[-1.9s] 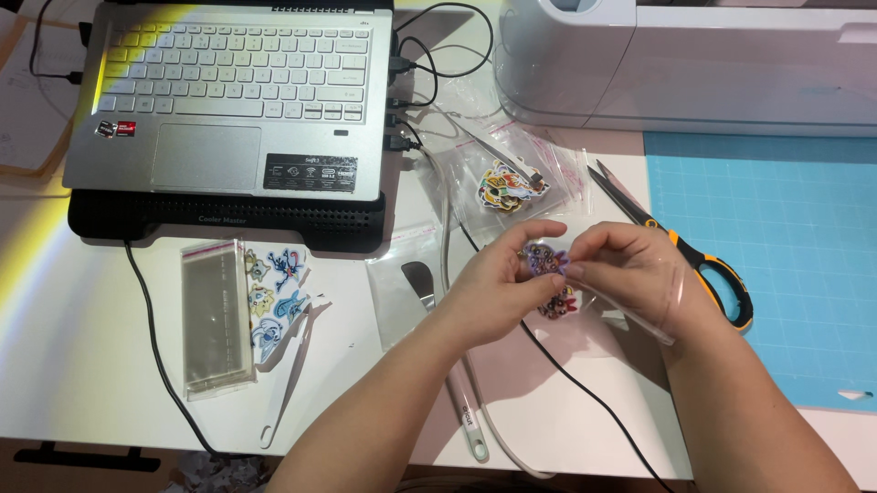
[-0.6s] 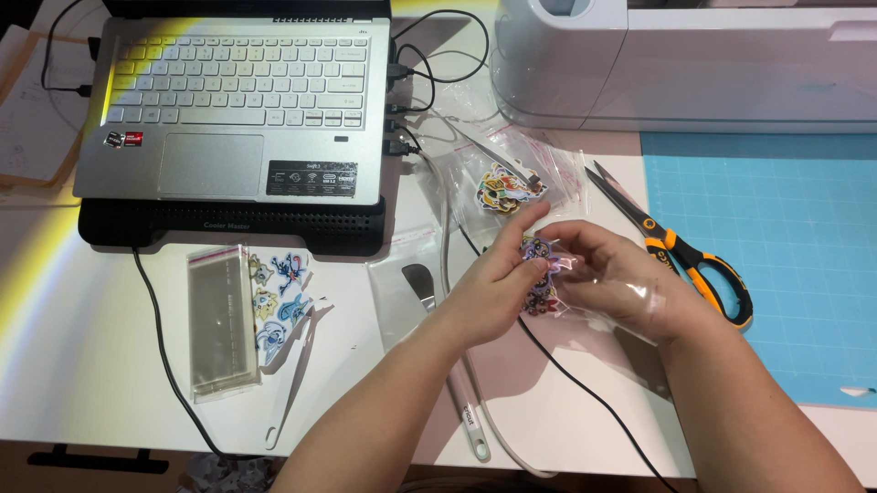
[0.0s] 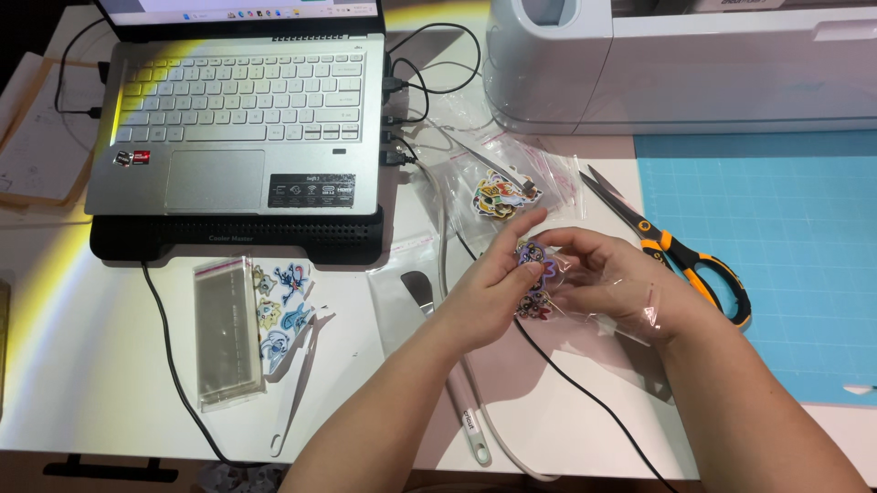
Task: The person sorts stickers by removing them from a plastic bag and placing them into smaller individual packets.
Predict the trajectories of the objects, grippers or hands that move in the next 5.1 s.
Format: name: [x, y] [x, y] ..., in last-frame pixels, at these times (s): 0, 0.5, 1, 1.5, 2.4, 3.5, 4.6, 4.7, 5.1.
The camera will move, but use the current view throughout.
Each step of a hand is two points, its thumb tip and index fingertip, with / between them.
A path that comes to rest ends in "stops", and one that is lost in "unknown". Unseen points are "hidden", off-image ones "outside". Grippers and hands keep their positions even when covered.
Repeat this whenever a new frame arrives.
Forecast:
clear cellophane sticker packet: [586, 288] [543, 250] [583, 276] [578, 282] [588, 273] [572, 267] stops
purple cartoon sticker: [534, 256] [497, 230] [528, 251] [538, 263] [527, 248] [519, 243] stops
left hand: [524, 266]/[536, 210] [501, 239]/[501, 190] [529, 256]/[533, 185] [541, 273]/[553, 205] [527, 256]/[534, 199] [516, 255]/[520, 203] [519, 254]/[534, 211] [520, 254]/[535, 210] [521, 245]/[541, 215]
right hand: [555, 305]/[535, 248] [571, 270]/[572, 265] [567, 286]/[549, 295] [540, 301]/[537, 298] [574, 288]/[574, 290] [559, 286]/[549, 274] [571, 285]/[531, 263] [571, 285]/[531, 259] [563, 281]/[525, 267]

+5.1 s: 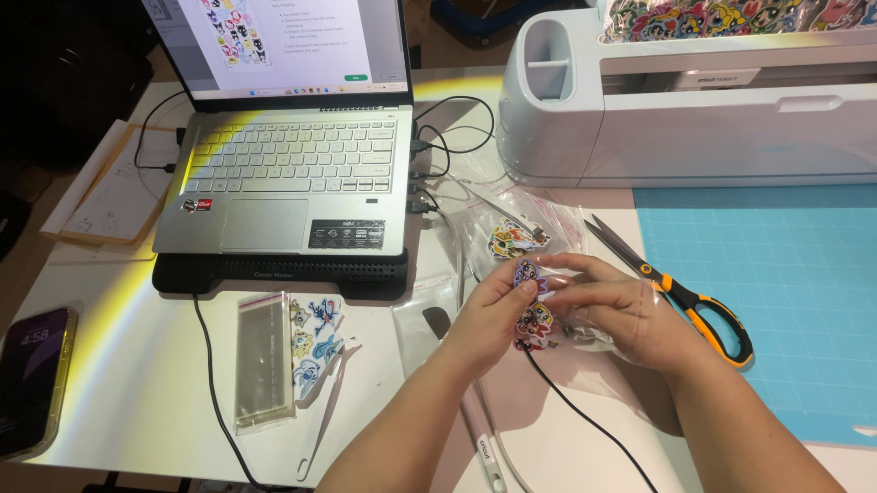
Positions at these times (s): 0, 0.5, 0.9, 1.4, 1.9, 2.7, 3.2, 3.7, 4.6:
clear cellophane sticker packet: [578, 305] [531, 269] [517, 260] [520, 264] [519, 263] [537, 268] [542, 270] [552, 271] [588, 298]
purple cartoon sticker: [529, 274] [484, 247] [473, 241] [475, 242] [476, 243] [491, 252] [498, 255] [503, 261] [539, 284]
yellow-haired cartoon sticker: hidden hidden hidden hidden hidden hidden [565, 294] [607, 277] [566, 293]
left hand: [532, 281]/[550, 255] [489, 255]/[500, 233] [479, 248]/[487, 228] [480, 249]/[490, 230] [481, 249]/[490, 229] [504, 286]/[504, 232] [505, 294]/[510, 233] [505, 296]/[517, 237] [541, 317]/[551, 247]
right hand: [572, 315]/[537, 301] [590, 280]/[579, 266] [551, 322]/[534, 311] [568, 288]/[565, 280] [576, 308]/[570, 297] [567, 317]/[554, 301] [551, 308]/[569, 297] [621, 275]/[621, 273] [570, 298]/[570, 294]

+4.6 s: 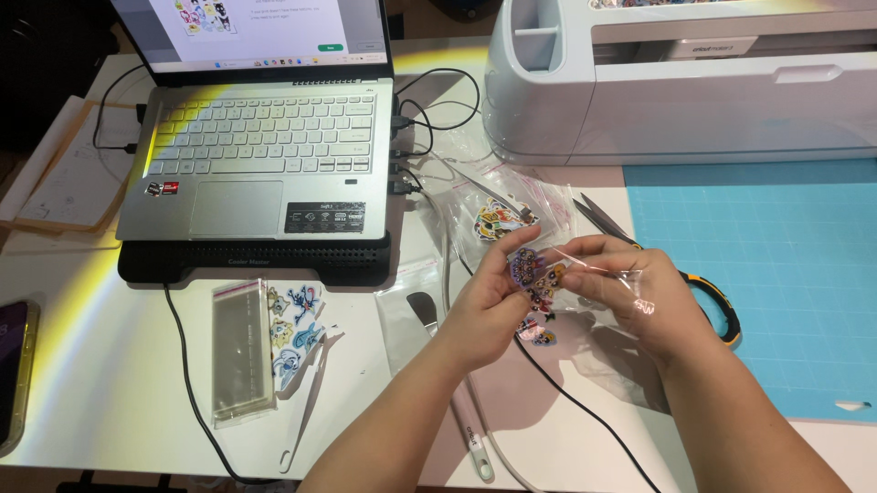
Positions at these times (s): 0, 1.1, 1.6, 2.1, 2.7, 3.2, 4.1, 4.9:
clear cellophane sticker packet: [575, 281] [577, 286] [578, 290] [581, 294] [531, 250] [525, 246] [527, 252] [535, 254]
purple cartoon sticker: [525, 267] [529, 275] [526, 270] [524, 267] [478, 234] [474, 233] [475, 233] [482, 240]
yellow-haired cartoon sticker: [552, 277] [551, 282] [544, 288] [538, 287] [500, 263] [495, 261] [494, 261] hidden
green black-haired cartoon sticker: hidden hidden hidden hidden [544, 289] [544, 289] [550, 288] [576, 277]
left hand: [527, 302]/[537, 228] [532, 306]/[542, 235] [528, 300]/[538, 233] [520, 276]/[537, 227] [491, 255]/[494, 212] [485, 253]/[494, 214] [480, 247]/[494, 216] [500, 253]/[490, 239]
right hand: [556, 281]/[557, 277] [563, 299]/[566, 291] [558, 307]/[553, 290] [558, 305]/[544, 292] [568, 280]/[566, 258] [557, 275]/[552, 269] [544, 297]/[549, 275] [583, 283]/[578, 273]

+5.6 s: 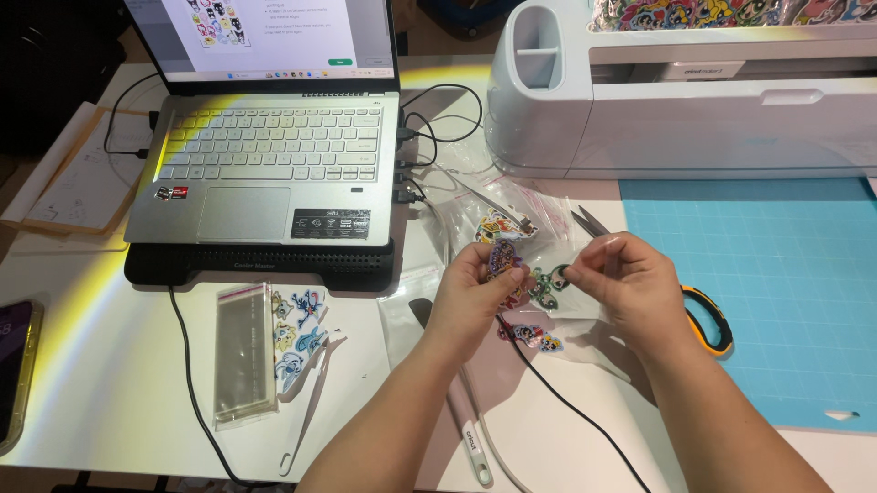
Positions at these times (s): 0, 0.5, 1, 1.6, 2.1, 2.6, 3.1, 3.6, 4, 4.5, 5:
clear cellophane sticker packet: [548, 268] [561, 282] [569, 283] [548, 271] [540, 268] [557, 277] [565, 280] [570, 285] stops
purple cartoon sticker: [502, 256] [513, 261] [518, 257] [506, 246] [496, 240] [513, 250] [518, 255] [524, 261] [523, 262] [519, 257] [517, 258]
yellow-haired cartoon sticker: hidden [521, 293] [525, 290] [514, 276] [506, 273] [517, 278] [529, 283] [541, 289] [542, 289] [537, 288] [534, 290]
green black-haired cartoon sticker: [560, 277] [544, 300] [548, 283] [531, 274] [526, 273] [536, 284] [541, 283] [551, 268] [548, 270] [537, 260] [533, 259]
left hand: [521, 270]/[510, 256] [530, 280]/[519, 263] [520, 269]/[522, 273] [504, 262]/[510, 264] [497, 254]/[502, 256] [517, 266]/[521, 269] [519, 268]/[525, 270] [536, 278]/[542, 269] stops
right hand: [563, 272]/[580, 254] [552, 305]/[561, 229] [554, 279]/[560, 238] [578, 281]/[600, 289] [577, 283]/[590, 280] [553, 296]/[550, 284] [548, 293]/[558, 286] [558, 274]/[559, 270] [555, 272]/[562, 263] [561, 283]/[552, 271] [568, 284]/[550, 268]

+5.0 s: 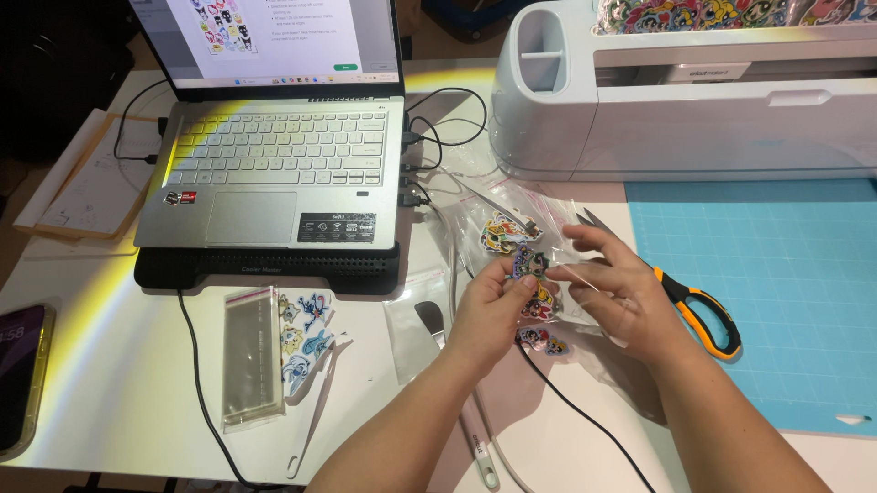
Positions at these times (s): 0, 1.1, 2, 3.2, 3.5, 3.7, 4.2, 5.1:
clear cellophane sticker packet: [575, 290] [568, 287] [501, 226] [514, 231] [516, 233] [533, 241] [561, 265] [562, 269]
purple cartoon sticker: [522, 262] [520, 257] [447, 225] [461, 229] [464, 228] [482, 232] [508, 249] [509, 247]
yellow-haired cartoon sticker: [540, 293] [532, 289] [471, 245] [485, 250] [488, 249] [499, 253] [521, 271] hidden
green black-haired cartoon sticker: [539, 263] [534, 260] [459, 221] [471, 223] [475, 224] [492, 227] [520, 245] [522, 246]
blue cartoon sticker: hidden hidden hidden [523, 296] [565, 265] [569, 270] [578, 283] [559, 288]
left hand: [544, 280]/[549, 271] [525, 267]/[540, 281] [457, 242]/[465, 240] [476, 259]/[479, 241] [481, 259]/[483, 239] [503, 261]/[499, 239] [523, 275]/[521, 255] [523, 276]/[524, 257]
right hand: [573, 287]/[556, 271] [564, 293]/[545, 274] [544, 301]/[538, 285] [530, 301]/[525, 284] [569, 265]/[570, 254] [591, 257]/[591, 247] [580, 277]/[592, 252] [576, 287]/[573, 273]

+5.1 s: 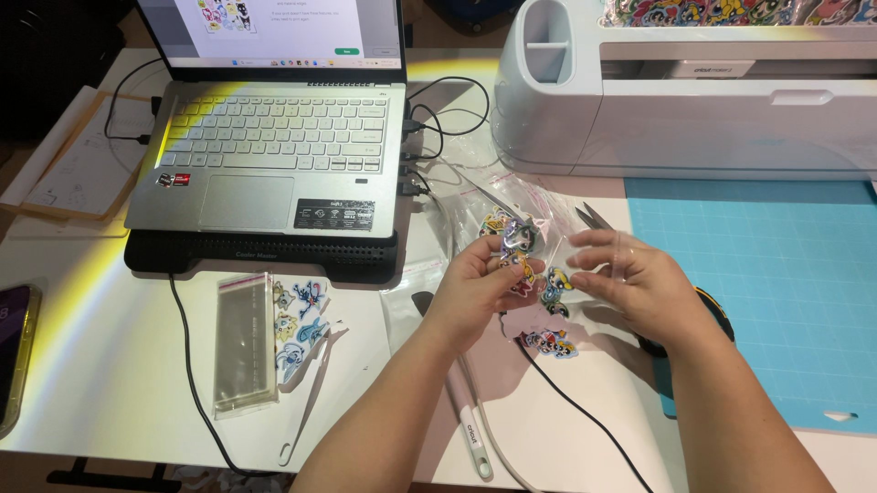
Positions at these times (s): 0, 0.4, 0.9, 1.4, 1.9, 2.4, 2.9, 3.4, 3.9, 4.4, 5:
clear cellophane sticker packet: [562, 262] [570, 271] [581, 281] [580, 289] [583, 291] [581, 291] [511, 224] stops
purple cartoon sticker: [508, 238] [523, 248] [529, 257] [528, 266] [530, 265] [529, 266] [456, 222] stops
green black-haired cartoon sticker: [522, 237] [538, 251] [545, 260] [542, 269] [543, 265] [542, 265] [469, 221] stops
blue cartoon sticker: [558, 281] [556, 292] [558, 275] [557, 281] [556, 283] [553, 286] [484, 236] stops
left hand: [522, 267]/[523, 248] [531, 276]/[533, 251] [546, 287]/[549, 266] [540, 283]/[551, 280] [542, 281]/[553, 282] [543, 281]/[553, 281] [473, 241]/[480, 236] [463, 235]/[481, 231] [474, 243]/[479, 235] [473, 249]/[480, 238] [472, 242]/[478, 231]
right hand: [575, 279]/[572, 265] [565, 299]/[560, 284] [563, 277]/[570, 275] [565, 278]/[573, 290] [565, 290]/[570, 297] [564, 291]/[566, 293] [551, 312]/[540, 296] [548, 322]/[541, 303] [554, 339]/[554, 327] [534, 312]/[526, 300] [548, 286]/[544, 283]

